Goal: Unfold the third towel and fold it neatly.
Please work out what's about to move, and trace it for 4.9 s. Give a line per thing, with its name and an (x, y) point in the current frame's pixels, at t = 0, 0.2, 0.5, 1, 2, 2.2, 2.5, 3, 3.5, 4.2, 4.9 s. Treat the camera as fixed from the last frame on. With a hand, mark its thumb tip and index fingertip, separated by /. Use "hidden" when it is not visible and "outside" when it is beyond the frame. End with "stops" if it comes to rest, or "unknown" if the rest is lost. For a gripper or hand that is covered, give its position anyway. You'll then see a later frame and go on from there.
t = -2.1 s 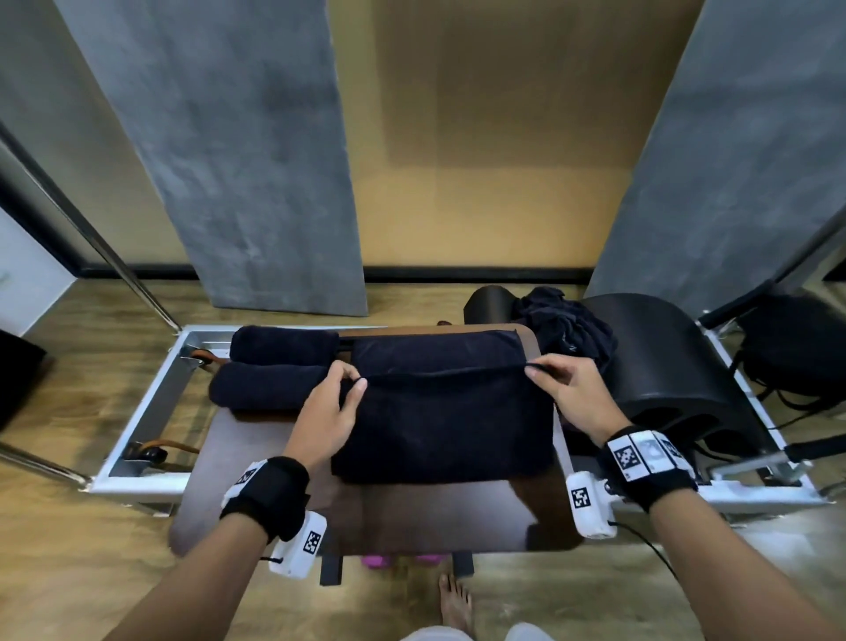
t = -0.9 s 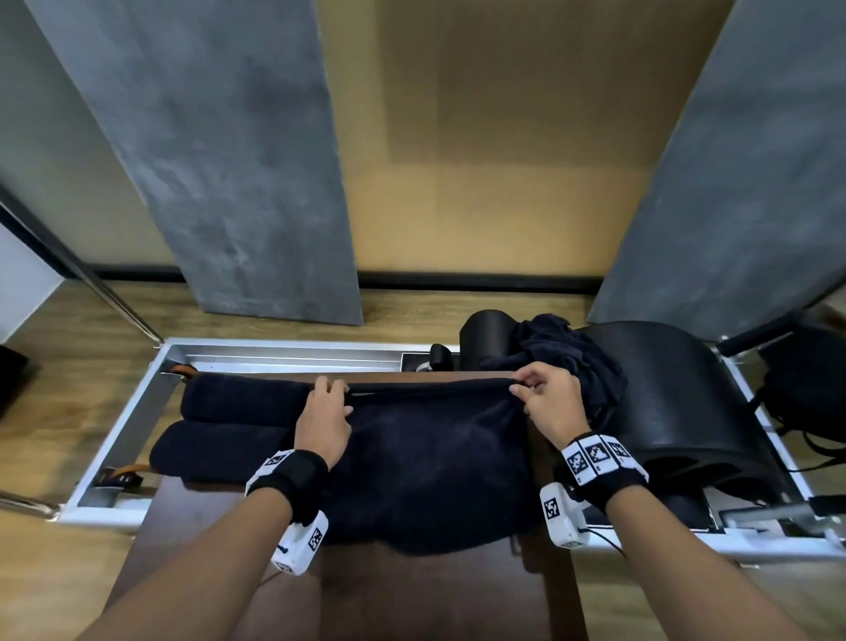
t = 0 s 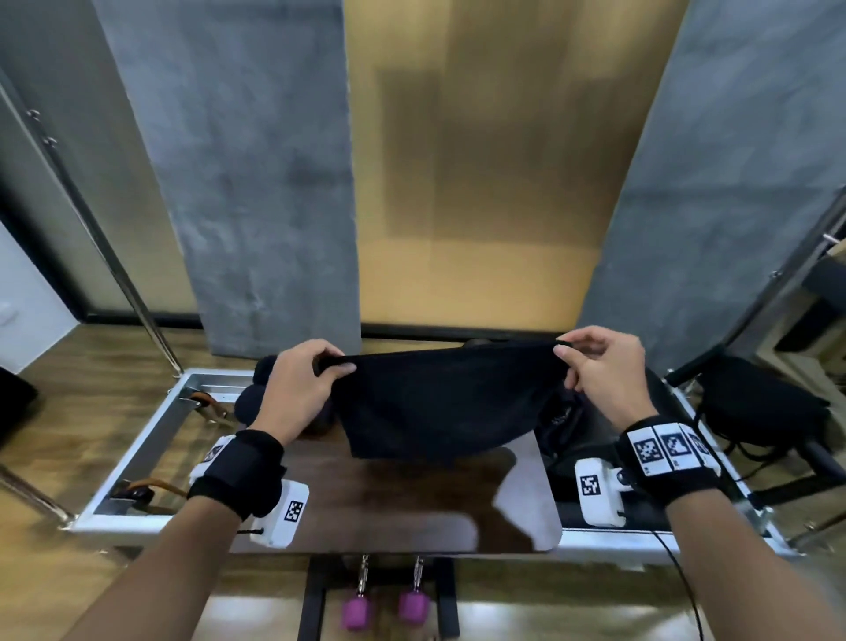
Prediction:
dark navy towel with white logo: (443, 399) (439, 417) (441, 410) (447, 413) (425, 408) (425, 440) (428, 374) (422, 443) (428, 462) stops
left hand: (352, 366)/(345, 364) (332, 362)/(331, 356) (315, 343)/(311, 342) (304, 327)/(299, 345) (283, 326)/(282, 340) (289, 329)/(289, 341) (305, 312)/(304, 317) (317, 457)/(323, 490) (391, 447)/(382, 450) (421, 463)/(408, 404) (409, 462)/(396, 451)
right hand: (560, 349)/(563, 347) (568, 356)/(571, 356) (572, 344)/(575, 341) (581, 332)/(586, 318) (568, 332)/(569, 340) (560, 334)/(562, 340) (561, 321)/(557, 323) (530, 469)/(521, 484) (516, 437)/(513, 444) (495, 377)/(494, 389) (483, 435)/(482, 435)

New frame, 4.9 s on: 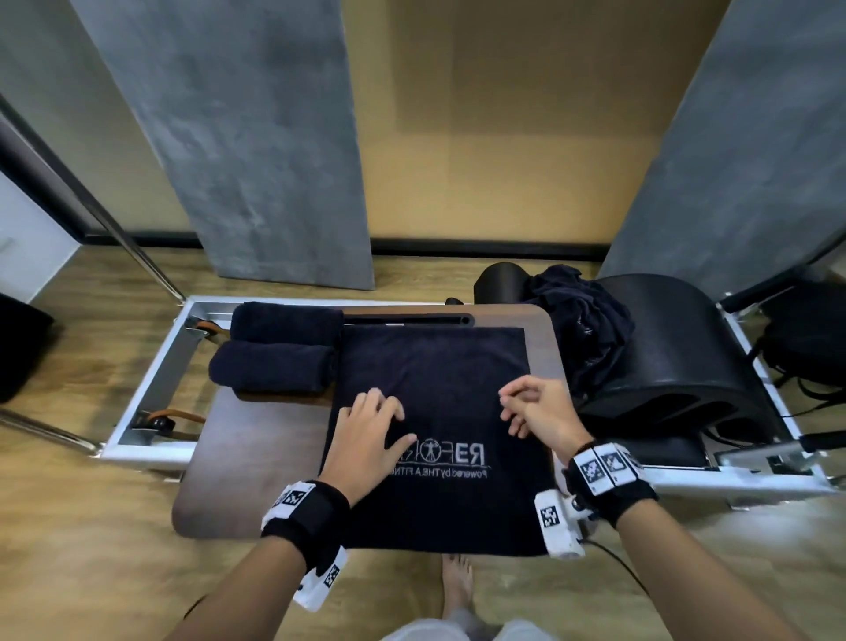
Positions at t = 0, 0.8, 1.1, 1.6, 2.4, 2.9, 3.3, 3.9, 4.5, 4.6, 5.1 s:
dark navy towel with white logo: (436, 430) (430, 450) (441, 466) (449, 415) (447, 430) (441, 446) (443, 452) (442, 446) (444, 441) (443, 439) (441, 429)
left hand: (417, 437)/(402, 423) (340, 535)/(354, 534) (344, 480)/(345, 477) (364, 360)/(365, 360) (425, 427)/(426, 416) (438, 556)/(423, 485) (393, 556)/(411, 537) (403, 500)/(399, 512) (436, 523)/(427, 497) (429, 521)/(428, 496) (411, 475)/(421, 473)
right hand: (507, 402)/(506, 402) (542, 549)/(518, 536) (550, 497)/(547, 485) (530, 362)/(530, 353) (508, 483)/(495, 492) (468, 562)/(462, 520) (493, 564)/(473, 534) (482, 535)/(477, 510) (502, 513)/(473, 488) (502, 506)/(469, 470) (467, 501)/(460, 476)

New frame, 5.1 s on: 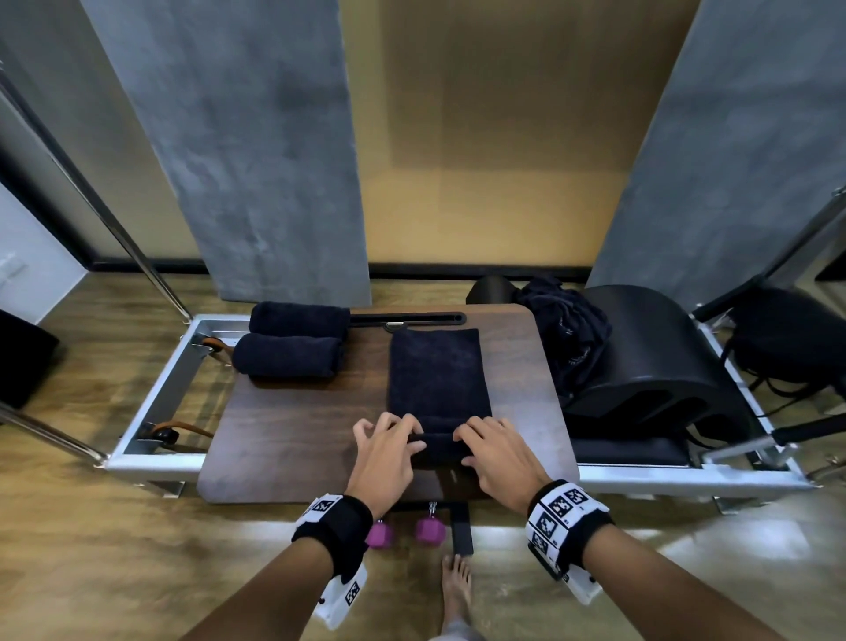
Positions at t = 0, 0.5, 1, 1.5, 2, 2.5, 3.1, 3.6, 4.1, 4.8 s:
dark navy towel with white logo: (438, 400) (438, 396) (437, 390) (439, 384) (441, 370) (440, 359) (440, 388) (322, 415) (293, 396) (290, 394)
left hand: (411, 441)/(420, 437) (421, 425)/(420, 416) (417, 399)/(414, 399) (412, 373)/(410, 378) (407, 354)/(408, 351) (414, 319)/(397, 340) (402, 344)/(393, 353) (271, 369)/(270, 386) (238, 377)/(235, 378) (237, 377)/(245, 374)
right hand: (461, 461)/(455, 441) (470, 423)/(457, 408) (459, 419)/(459, 394) (456, 413)/(459, 372) (465, 368)/(471, 350) (466, 325)/(480, 344) (464, 345)/(469, 348) (348, 384)/(356, 372) (309, 380)/(329, 375) (312, 380)/(320, 391)

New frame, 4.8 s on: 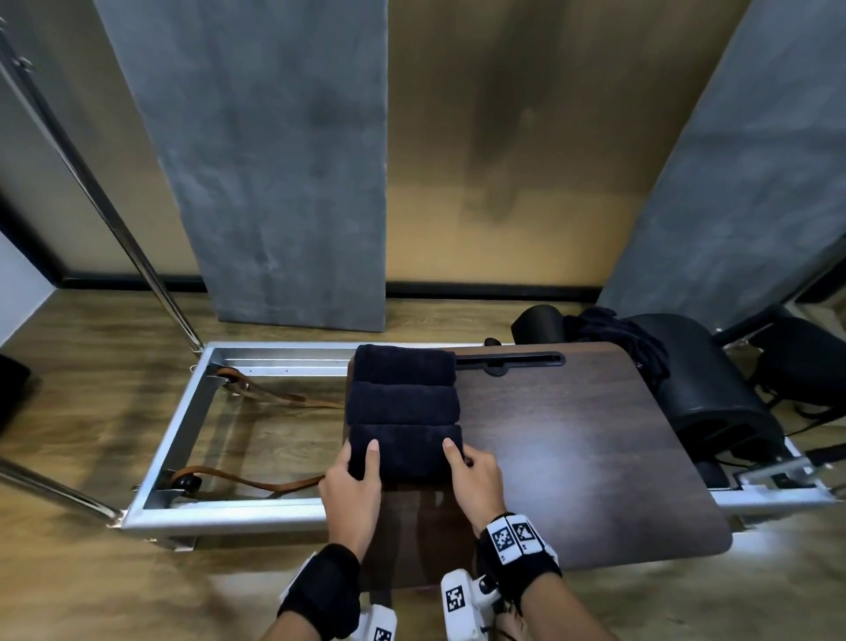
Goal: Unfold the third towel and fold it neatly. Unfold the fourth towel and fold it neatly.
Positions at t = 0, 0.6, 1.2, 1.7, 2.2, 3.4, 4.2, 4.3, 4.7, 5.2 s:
dark navy towel with white logo: (406, 452) (389, 449) stops
dark navy towel with white logo: (621, 338) (621, 338) (621, 338) (621, 338) (621, 338) (654, 333) outside outside outside outside
left hand: (372, 442)/(370, 435) (365, 452)/(341, 438) (562, 455)/(560, 468) (786, 471)/(787, 481) (750, 403)/(753, 408) (657, 303)/(660, 297) outside outside outside outside
right hand: (448, 439)/(445, 448) (457, 452)/(474, 437) (591, 469)/(584, 475) (800, 482)/(787, 487) (787, 413)/(779, 420) (697, 327)/(683, 313) outside outside outside outside

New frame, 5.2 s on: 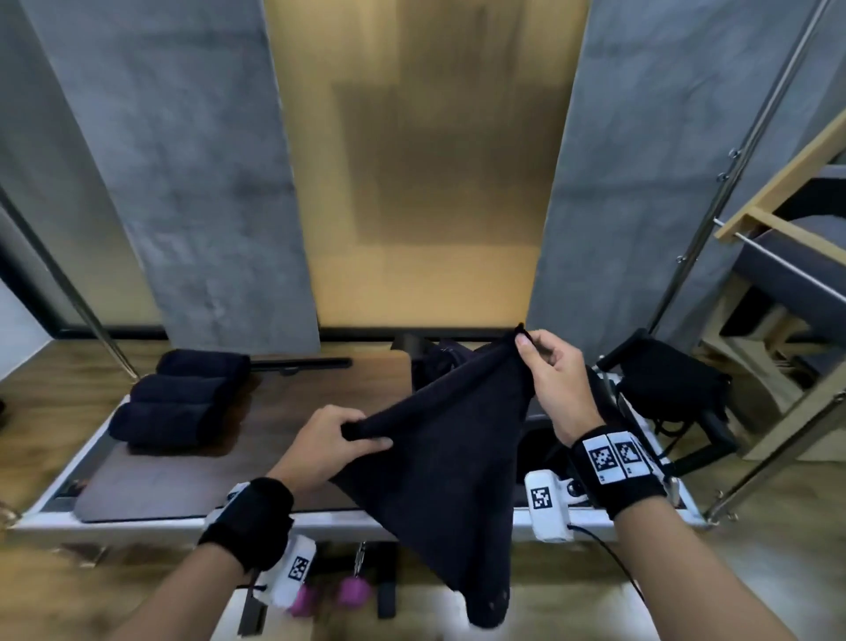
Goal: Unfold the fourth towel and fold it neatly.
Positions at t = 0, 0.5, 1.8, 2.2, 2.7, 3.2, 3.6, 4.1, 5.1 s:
dark navy towel with white logo: (456, 463) (287, 523) (314, 423) (328, 417) (314, 426) (309, 448) (306, 442) (307, 430) (302, 431)
left hand: (400, 441)/(382, 445) (184, 466)/(153, 465) (246, 346)/(250, 350) (265, 359)/(267, 360) (267, 392)/(271, 396) (238, 490)/(223, 491) (242, 453)/(232, 458) (277, 399)/(267, 392) (242, 533)/(239, 493)
right hand: (520, 335)/(511, 351) (429, 423)/(419, 422) (396, 349)/(394, 354) (393, 352)/(394, 354) (376, 387)/(372, 383) (378, 493)/(383, 489) (370, 463)/(367, 466) (358, 396)/(365, 391) (347, 520)/(355, 483)

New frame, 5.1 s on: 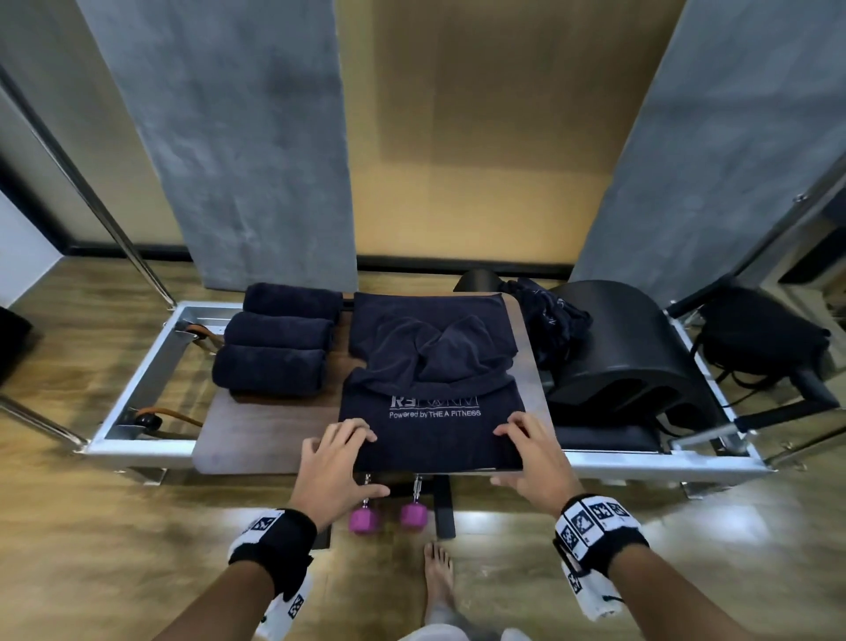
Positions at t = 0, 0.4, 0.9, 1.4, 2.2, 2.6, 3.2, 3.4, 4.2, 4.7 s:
dark navy towel with white logo: (434, 383) (432, 378) (443, 341) (435, 344) (434, 315) (436, 267) (437, 353) (430, 328) (433, 390) (441, 390)
left hand: (389, 490)/(376, 448) (355, 436)/(358, 436) (360, 305)/(361, 305) (366, 289)/(368, 294) (353, 273)/(356, 270) (333, 241)/(334, 238) (302, 236)/(297, 242) (304, 238)/(304, 237) (355, 408)/(337, 436) (430, 348)/(425, 335)
right hand: (494, 478)/(497, 440) (527, 440)/(515, 440) (529, 301)/(524, 293) (495, 296)/(493, 297) (516, 267)/(514, 262) (566, 229)/(568, 231) (589, 242)/(589, 250) (568, 246)/(567, 250) (527, 411)/(524, 421) (519, 338)/(504, 332)

